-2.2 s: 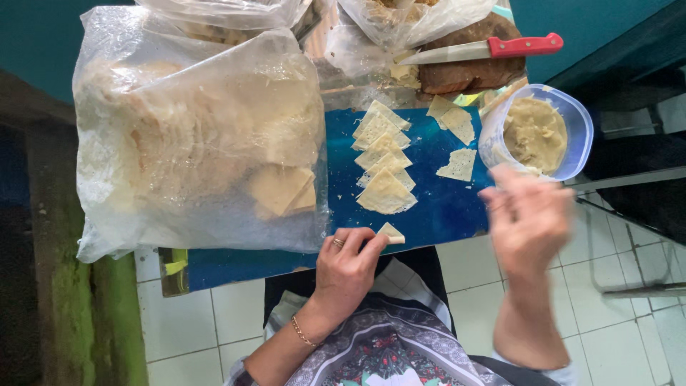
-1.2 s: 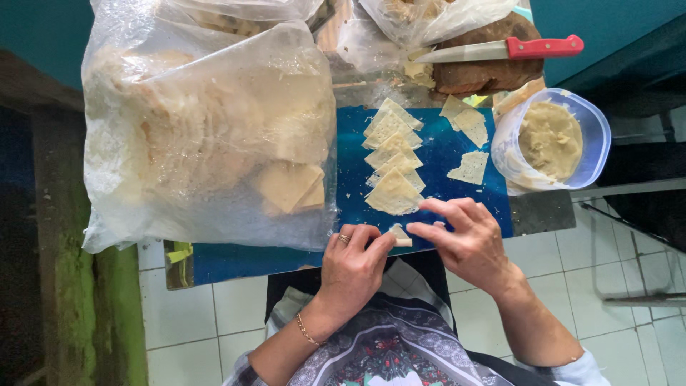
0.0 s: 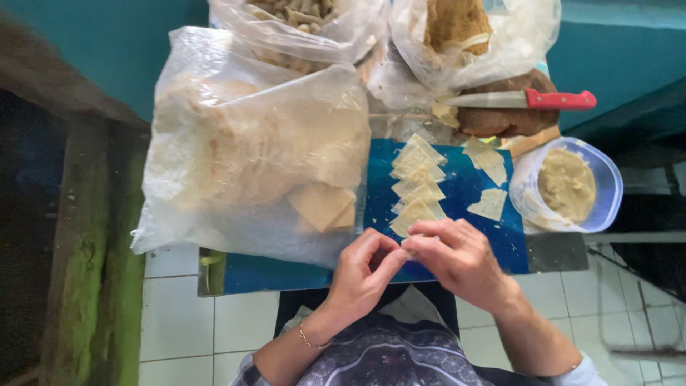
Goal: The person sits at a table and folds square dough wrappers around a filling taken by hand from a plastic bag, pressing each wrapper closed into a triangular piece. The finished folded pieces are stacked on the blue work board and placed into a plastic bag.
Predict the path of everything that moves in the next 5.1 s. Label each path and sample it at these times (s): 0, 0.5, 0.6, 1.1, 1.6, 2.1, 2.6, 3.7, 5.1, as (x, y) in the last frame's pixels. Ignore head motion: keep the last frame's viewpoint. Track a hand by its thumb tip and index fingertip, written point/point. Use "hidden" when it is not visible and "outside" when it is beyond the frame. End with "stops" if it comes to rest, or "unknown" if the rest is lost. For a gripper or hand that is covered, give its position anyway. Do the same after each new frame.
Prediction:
small white plastic spoon: (472, 42) (472, 42) (472, 42) (472, 42) (472, 42) (459, 29) (472, 31) (441, 201) (494, 93)
left hand: (400, 252)/(396, 255) (394, 261)/(395, 258) (397, 266)/(399, 259) (407, 254)/(412, 232) (405, 253)/(408, 233) (410, 262)/(409, 242) (412, 260)/(409, 244) (396, 238)/(401, 226) (391, 246)/(397, 230)
right hand: (412, 255)/(411, 239) (366, 24)/outside (385, 100)/(377, 82) (451, 223)/(428, 198) (469, 175)/(456, 157) (472, 29)/(471, 33) (491, 28)/(492, 32) (466, 194)/(460, 194) (526, 103)/(520, 105)

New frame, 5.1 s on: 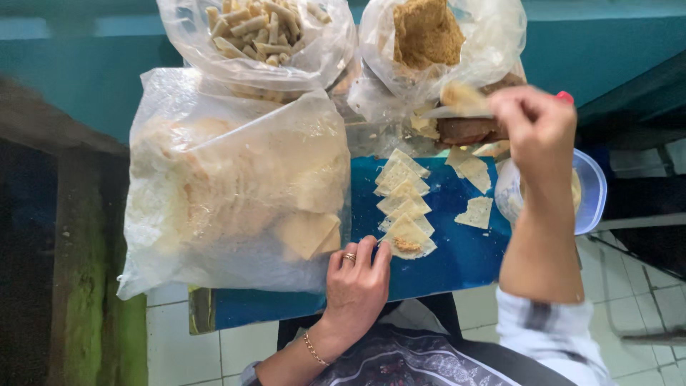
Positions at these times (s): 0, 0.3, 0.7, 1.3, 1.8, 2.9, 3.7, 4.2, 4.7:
small white plastic spoon: (469, 101) (457, 82) (438, 54) stops
thin pale dough wrapper: (407, 239) (407, 239) (407, 239) (407, 235) (404, 234) (409, 274) stops
thin pale dough wrapper: (406, 218) (406, 218) (406, 218) (406, 218) (406, 218) (406, 243) (409, 227) stops
left hand: (382, 261)/(386, 246) (385, 250)/(378, 249) (386, 245)/(380, 246) (393, 253)/(393, 244) (388, 258)/(393, 245) (383, 252)/(385, 243) (386, 216)/(397, 211) (398, 294)/(402, 286) (402, 280)/(399, 273)
right hand: (502, 107)/(497, 109) (442, 44)/(435, 37) (432, 244)/(440, 236) (419, 249)/(427, 242) (407, 257)/(410, 241) (414, 293)/(410, 284) (406, 290)/(404, 281) (403, 284)/(408, 277) (418, 290)/(416, 279)

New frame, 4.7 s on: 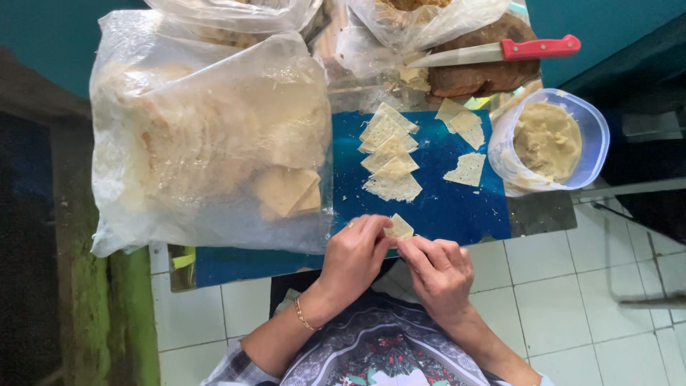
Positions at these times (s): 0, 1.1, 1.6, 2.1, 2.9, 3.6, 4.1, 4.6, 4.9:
small white plastic spoon: outside outside outside outside outside outside outside (417, 170) (405, 174)
thin pale dough wrapper: (398, 229) (397, 227) (393, 223) (394, 203) hidden hidden hidden hidden hidden
left hand: (391, 241)/(388, 234) (388, 237)/(388, 234) (385, 236)/(390, 213) (392, 208)/(387, 198) (393, 234)/(392, 219) (383, 225)/(384, 203) (387, 225)/(385, 206) (379, 201)/(383, 185) (380, 196)/(395, 176)
right hand: (407, 252)/(405, 241) (398, 246)/(401, 237) (397, 250)/(400, 225) (400, 215)/(401, 196) outside outside outside (438, 161)/(438, 156) (430, 182)/(422, 168)

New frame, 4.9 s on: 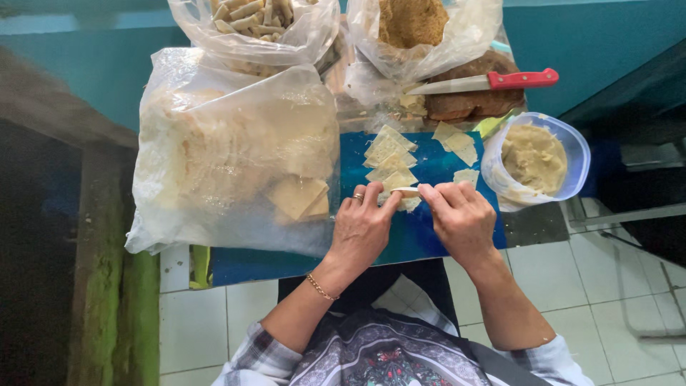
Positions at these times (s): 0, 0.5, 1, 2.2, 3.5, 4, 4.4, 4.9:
small white plastic spoon: (406, 191) (412, 178) hidden (425, 38) stops
thin pale dough wrapper: (404, 202) (404, 202) (404, 202) (397, 192) (392, 227) (393, 228) (396, 232) (397, 233)
left hand: (384, 213)/(397, 194) (367, 213)/(374, 196) (377, 205)/(373, 204) (387, 210)/(388, 198) (392, 253)/(396, 242) (392, 254)/(393, 243) (392, 248)/(390, 244) (394, 247)/(390, 244)
right hand: (430, 199)/(422, 186) (437, 182)/(430, 173) (428, 38)/(424, 26) (407, 207)/(418, 193) (404, 242)/(407, 235) (404, 247)/(404, 241) (448, 224)/(459, 208) (529, 208)/(543, 202)

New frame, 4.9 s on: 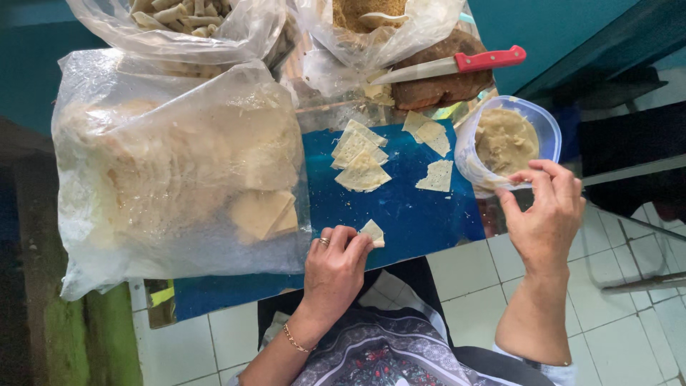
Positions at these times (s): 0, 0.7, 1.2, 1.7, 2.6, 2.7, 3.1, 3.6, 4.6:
small white plastic spoon: (384, 18) (384, 18) (384, 18) (384, 18) (384, 18) (383, 14) (367, 16) outside (379, 162)
thin pale dough wrapper: (372, 235) (375, 235) (371, 232) (367, 193) hidden hidden hidden hidden hidden
left hand: (371, 246)/(366, 244) (372, 245)/(367, 244) (364, 245)/(365, 239) (349, 224)/(353, 209) (357, 199)/(356, 187) (349, 195)/(349, 182) (349, 196)/(349, 190) (351, 194)/(350, 189) (347, 185)/(362, 167)
right hand: (502, 190)/(515, 183) (404, 226)/(378, 216) (385, 243)/(380, 231) (370, 197)/(370, 182) (427, 29)/(423, 20) (397, 12)/(404, 6) (387, 2)/(389, 6) outside (399, 159)/(397, 153)

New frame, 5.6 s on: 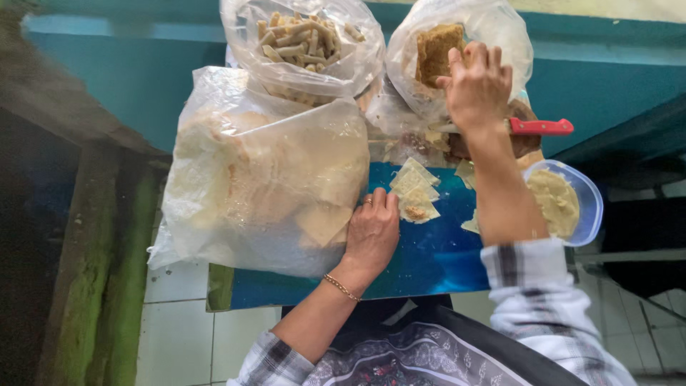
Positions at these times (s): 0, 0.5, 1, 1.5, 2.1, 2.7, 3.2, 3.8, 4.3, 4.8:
small white plastic spoon: (446, 127) (454, 84) (454, 84) (454, 84) (454, 84) (454, 84) (454, 84) (454, 84) (454, 84) hidden
thin pale dough wrapper: (417, 209) (415, 204) (413, 202) (412, 217) (414, 236) (414, 245) (415, 246) (424, 257) stops
left hand: (390, 210)/(390, 208) (402, 206)/(397, 202) (398, 202)/(395, 197) (400, 216)/(396, 206) (404, 256)/(407, 236) (402, 256)/(399, 253) (404, 265)/(405, 260) (413, 268)/(415, 268) stops
right hand: (444, 87)/(453, 73) (425, 209)/(434, 203) (422, 207)/(432, 199) (426, 213)/(432, 212) (417, 254)/(423, 234) (411, 258)/(416, 254) (413, 265)/(417, 257) (477, 253)/(487, 241) (535, 246)/(545, 242) (444, 267)/(419, 248)

